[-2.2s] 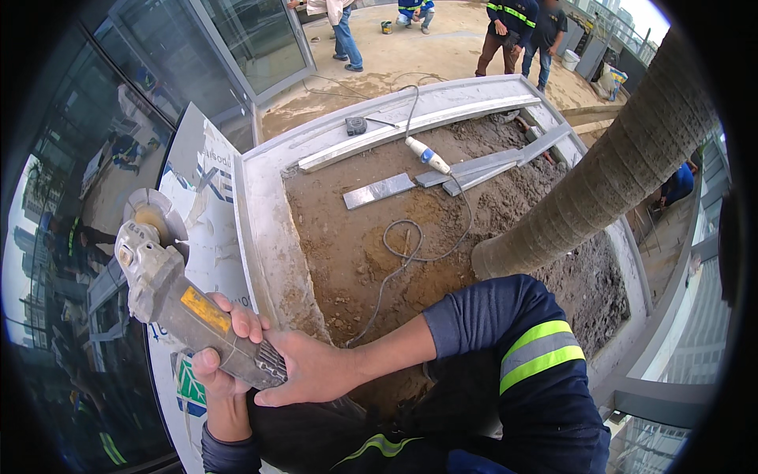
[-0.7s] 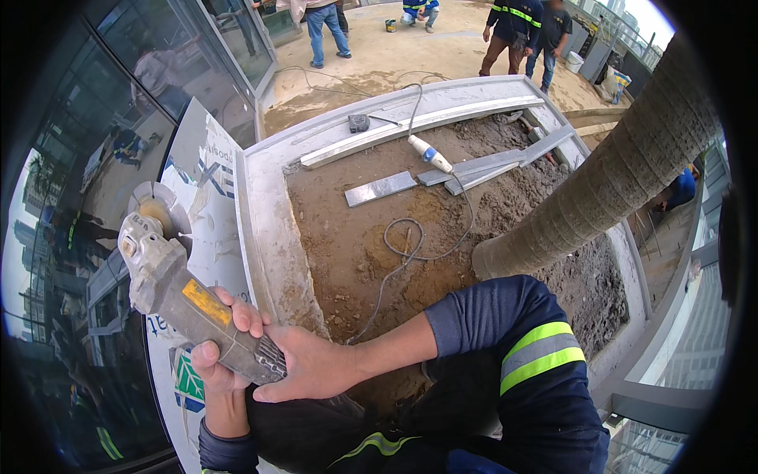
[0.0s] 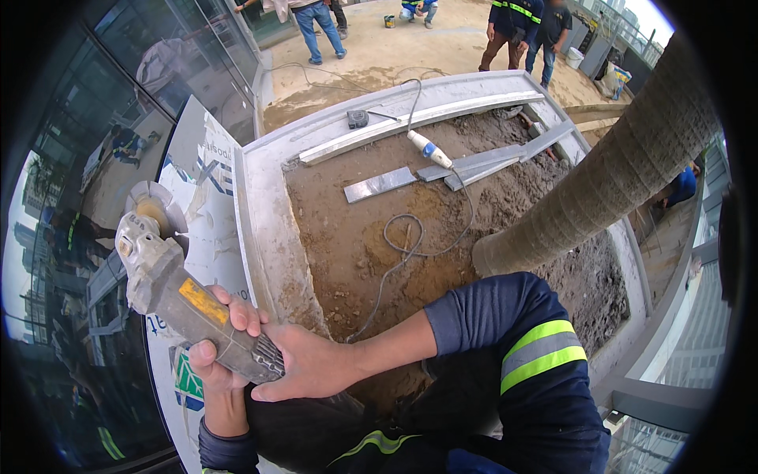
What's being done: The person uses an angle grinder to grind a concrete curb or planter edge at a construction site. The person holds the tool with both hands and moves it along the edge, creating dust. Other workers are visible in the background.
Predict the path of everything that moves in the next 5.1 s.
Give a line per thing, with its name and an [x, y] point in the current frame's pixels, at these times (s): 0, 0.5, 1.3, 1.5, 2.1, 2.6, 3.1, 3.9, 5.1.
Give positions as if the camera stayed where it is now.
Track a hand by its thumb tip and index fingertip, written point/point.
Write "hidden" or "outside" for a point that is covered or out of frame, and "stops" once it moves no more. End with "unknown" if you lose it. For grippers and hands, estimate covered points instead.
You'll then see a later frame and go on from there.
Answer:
gray angle grinder with yellow label: [180, 293] [179, 292] [171, 295] [151, 295] [151, 293] [158, 290] [155, 291] [133, 314] [150, 309]
left hand: [205, 346]/[221, 293] [202, 347]/[219, 294] [195, 346]/[211, 295] [169, 344]/[190, 292] [176, 348]/[188, 294] [182, 346]/[196, 290] [181, 347]/[194, 292] [160, 363]/[169, 308] [182, 351]/[196, 292]
right hand: [258, 396]/[247, 351] [258, 397]/[250, 354] [252, 391]/[253, 358] [269, 291]/[290, 269] [297, 132]/[300, 93] [293, 124]/[297, 80] [287, 127]/[292, 79] [214, 381]/[189, 294] [201, 368]/[198, 284]

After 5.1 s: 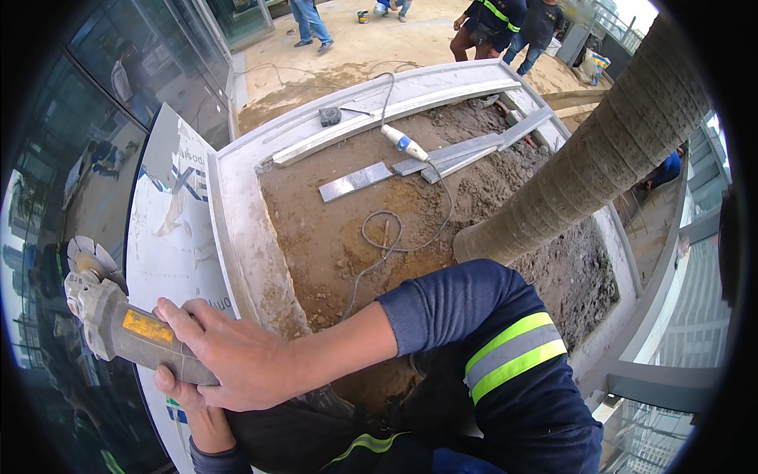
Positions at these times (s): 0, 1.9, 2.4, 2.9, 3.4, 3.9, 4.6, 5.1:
right hand: [180, 385]/[170, 300] [183, 387]/[175, 299] [198, 386]/[174, 295] [196, 384]/[174, 295] [187, 387]/[173, 300] [180, 385]/[172, 300] stops

